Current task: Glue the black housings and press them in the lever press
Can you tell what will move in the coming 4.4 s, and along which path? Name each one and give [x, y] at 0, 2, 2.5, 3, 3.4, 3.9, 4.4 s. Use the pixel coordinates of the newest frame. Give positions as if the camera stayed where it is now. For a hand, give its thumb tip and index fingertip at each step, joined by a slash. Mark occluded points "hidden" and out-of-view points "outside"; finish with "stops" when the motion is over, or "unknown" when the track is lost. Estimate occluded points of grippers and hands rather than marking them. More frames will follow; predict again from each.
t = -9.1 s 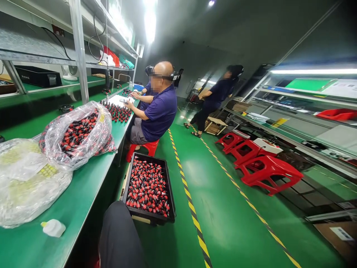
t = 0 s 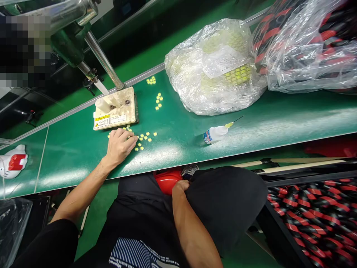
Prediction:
bunch of small yellow discs: [143, 140] [150, 131] [147, 136] stops
left hand: [136, 140]/[138, 139] [171, 141]/[171, 120] [139, 141]/[142, 134] [141, 137]/[143, 137] [140, 141]/[144, 143] [143, 144]/[147, 145] [139, 136]/[147, 135]

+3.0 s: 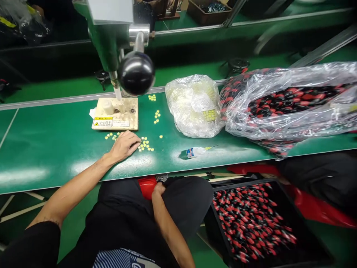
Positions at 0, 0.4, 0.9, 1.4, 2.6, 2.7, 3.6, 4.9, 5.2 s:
left hand: [140, 143]/[140, 143] [138, 147]/[140, 148] [141, 150]/[142, 150] [138, 141]/[144, 141] [140, 136]/[141, 138] [139, 135]/[141, 138] [136, 140]/[139, 138] [131, 149]/[132, 149] [134, 152]/[134, 154]

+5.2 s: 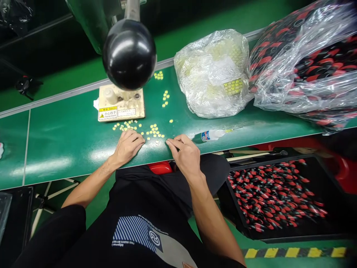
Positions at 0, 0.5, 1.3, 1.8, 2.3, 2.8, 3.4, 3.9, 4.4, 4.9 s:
left hand: [143, 141]/[144, 143] [148, 149]/[152, 139] [170, 136]/[172, 118] [166, 139]/[168, 123] [163, 140]/[165, 128] [137, 140]/[138, 128] [136, 138]/[137, 136] [138, 129]/[141, 129] [139, 132]/[141, 131] [137, 139]/[137, 137]
right hand: [168, 141]/[166, 143] [168, 137]/[165, 138] [171, 132]/[168, 128] [176, 134]/[170, 129] [176, 130]/[170, 127] [168, 133]/[166, 128] [141, 129]/[140, 127] [149, 130]/[147, 128] [144, 132]/[142, 131] [145, 136]/[141, 134]

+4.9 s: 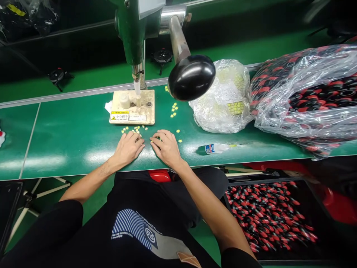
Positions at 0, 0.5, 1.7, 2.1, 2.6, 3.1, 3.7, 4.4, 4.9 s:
small yellow disc: hidden hidden hidden [128, 141] [128, 142] [128, 144] [136, 145] [137, 148] [146, 148]
left hand: [144, 144]/[143, 142] [148, 151]/[146, 152] [141, 151]/[143, 150] [128, 150]/[129, 148] [131, 148]/[133, 147] [126, 143]/[129, 141] [136, 147]/[138, 146] [135, 149]/[136, 146] [138, 149]/[139, 150]
right hand: [151, 142]/[148, 140] [146, 131]/[142, 130] [146, 139]/[146, 140] [144, 139]/[140, 139] [139, 142]/[137, 142] [138, 142]/[139, 145] [142, 141]/[140, 142] [139, 149]/[136, 146] [144, 147]/[141, 145]

